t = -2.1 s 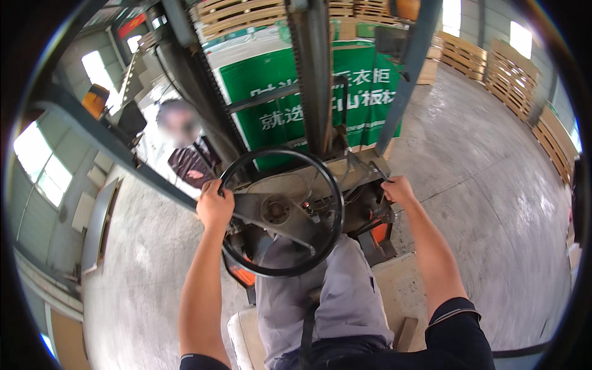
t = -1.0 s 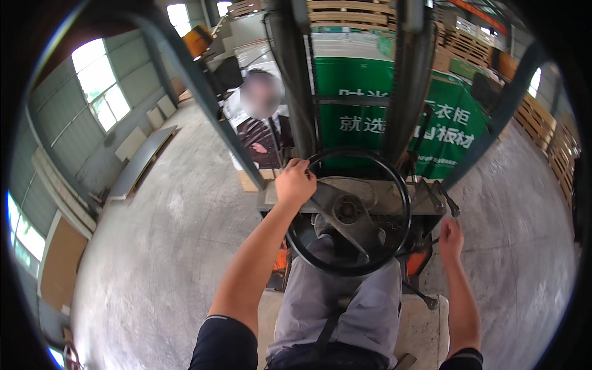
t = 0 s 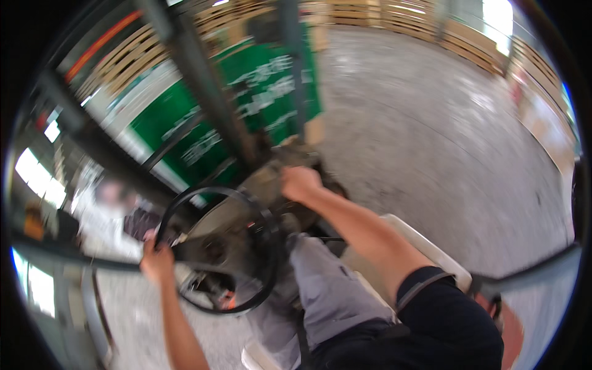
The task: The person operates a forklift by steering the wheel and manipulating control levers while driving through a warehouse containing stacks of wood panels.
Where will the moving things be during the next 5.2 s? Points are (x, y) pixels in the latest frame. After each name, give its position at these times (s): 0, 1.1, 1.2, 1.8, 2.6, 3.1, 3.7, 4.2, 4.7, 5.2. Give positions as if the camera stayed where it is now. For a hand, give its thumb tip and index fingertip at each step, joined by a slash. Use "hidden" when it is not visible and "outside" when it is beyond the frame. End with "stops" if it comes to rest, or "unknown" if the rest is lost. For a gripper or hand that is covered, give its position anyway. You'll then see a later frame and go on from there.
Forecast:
black steering wheel: (218, 250) (189, 260) (187, 262) (164, 287) (150, 306) (149, 318) (157, 311) (156, 310) (148, 322) (149, 317)
metal hydraulic control lever: (288, 178) (263, 189) (260, 190) (188, 308) (188, 308) (188, 308) (188, 308) (188, 308) (188, 308) (190, 296)
short gear lever with round knob: (306, 205) (306, 205) (306, 205) (306, 205) (306, 205) (306, 205) (306, 205) (277, 308) (277, 300) hidden
long black shift lever: (363, 245) (363, 245) (363, 245) (363, 245) (363, 245) (333, 320) (311, 335) hidden hidden hidden
left hand: (157, 247)/(152, 238) (148, 279)/(143, 273) (152, 283)/(147, 279) (200, 310)/(200, 307) (181, 340)/(178, 336) (162, 344)/(159, 341) (132, 322)/(129, 317) (117, 268)/(116, 261) (163, 354)/(165, 355) (147, 282)/(147, 277)
right hand: (288, 185)/(288, 185) (255, 206)/(259, 199) (253, 207)/(257, 200) (259, 182)/(291, 149) (123, 284)/(115, 259) (306, 333)/(309, 329) (290, 345)/(294, 343) (260, 310)/(266, 308) (257, 309)/(264, 296) (210, 272)/(215, 264)

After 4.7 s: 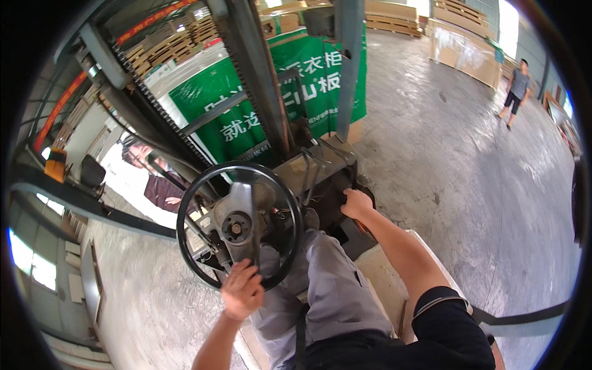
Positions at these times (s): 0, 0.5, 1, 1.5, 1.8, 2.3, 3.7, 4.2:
black steering wheel: (239, 227) (236, 225) (233, 219) (223, 226) (215, 229) (203, 231) (185, 181) (181, 171)
metal hydraulic control lever: (309, 157) (307, 159) (305, 161) (294, 174) (283, 183) (259, 198) (216, 156) (209, 147)
short gear lever with round knob: (353, 203) hidden hidden hidden hidden (367, 185) stops
left hand: (253, 281)/(258, 277) (254, 160)/(258, 151) (192, 245)/(192, 239) (173, 222)/(172, 213) (168, 226)/(166, 218) (168, 239)/(167, 233) (173, 152)/(174, 148) (164, 163)/(164, 160)
right hand: (344, 203)/(346, 192) (308, 159)/(309, 156) (312, 164)/(309, 154) (298, 177)/(298, 167) (290, 186)/(291, 175) (276, 194)/(277, 182) (237, 159)/(240, 152) (227, 149)/(231, 143)

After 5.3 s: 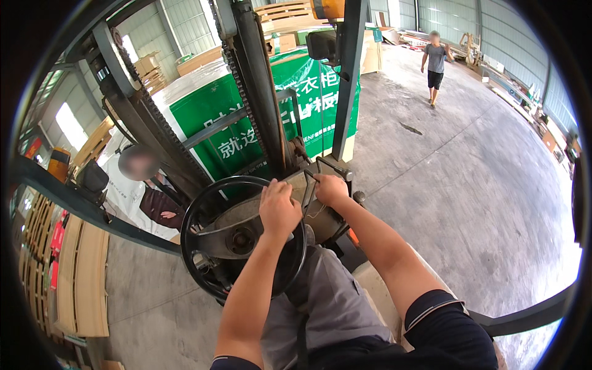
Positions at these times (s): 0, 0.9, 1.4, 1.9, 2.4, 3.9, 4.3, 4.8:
black steering wheel: (242, 240) (204, 175) (193, 161) (190, 157) (187, 152) (204, 170) stops
metal hydraulic control lever: (317, 181) (269, 147) (252, 136) (245, 126) (240, 120) (267, 130) stops
left hand: (291, 199)/(290, 186) (243, 187)/(245, 181) (182, 195)/(182, 190) (160, 170)/(160, 165) (156, 157)/(155, 153) (162, 175)/(161, 170) stops
right hand: (319, 186)/(316, 179) (269, 150)/(267, 146) (251, 139)/(250, 137) (243, 131)/(244, 129) (237, 124)/(239, 124) (261, 137)/(265, 133) (264, 133)/(265, 132) (265, 132)/(265, 131)

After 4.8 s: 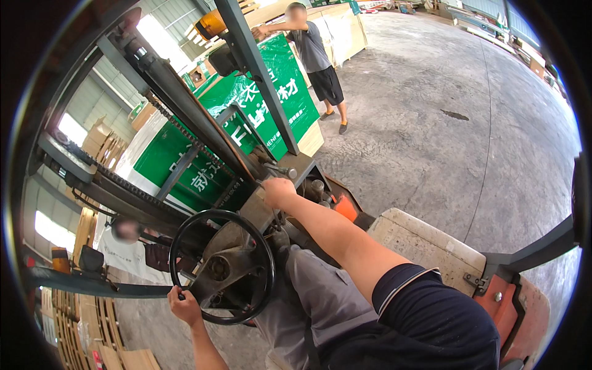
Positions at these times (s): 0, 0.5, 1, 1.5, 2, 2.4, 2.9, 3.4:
black steering wheel: (221, 267) (221, 267) (221, 267) (221, 270) (158, 328) stops
left hand: (181, 292)/(177, 287) (180, 292)/(176, 287) (180, 293)/(174, 287) (181, 294)/(175, 289) outside unknown
right hand: (270, 196)/(270, 193) (269, 197)/(270, 192) (271, 194)/(268, 188) (273, 194)/(269, 187) (277, 194)/(270, 185) (278, 192)/(271, 184) (278, 187)/(274, 182) (277, 186)/(272, 178)

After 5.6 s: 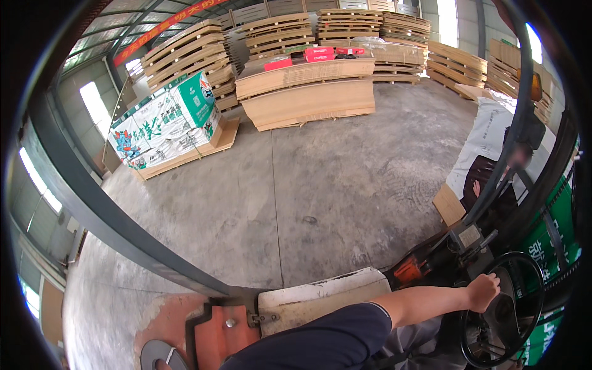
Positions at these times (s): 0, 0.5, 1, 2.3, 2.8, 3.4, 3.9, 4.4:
left hand: (486, 302)/(489, 295) (484, 300)/(488, 292) (482, 298)/(486, 290) (490, 295)/(493, 285) (488, 293)/(492, 284) (488, 295)/(491, 284) (491, 296)/(494, 286) (487, 280)/(487, 281)

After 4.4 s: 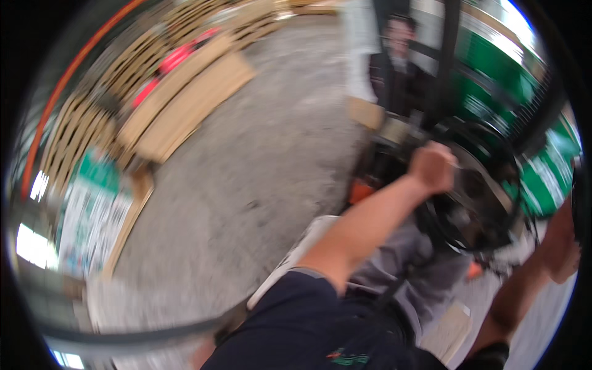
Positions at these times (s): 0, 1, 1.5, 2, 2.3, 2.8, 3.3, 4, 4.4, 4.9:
black steering wheel: (469, 183) (455, 184) (465, 199) (459, 192) (455, 190) (454, 189) (455, 192) (466, 204) (473, 210) (455, 197)
metal hydraulic control lever: hidden (551, 227) (551, 227) (519, 219) (510, 225) stops
left hand: (444, 168)/(445, 169) (419, 168)/(423, 165) (432, 179)/(436, 175) (425, 171)/(429, 168) (423, 169)/(426, 167) (422, 171)/(425, 168) (422, 174)/(426, 169) (432, 230)/(439, 225) (479, 250)/(488, 249) (490, 152)/(492, 145)

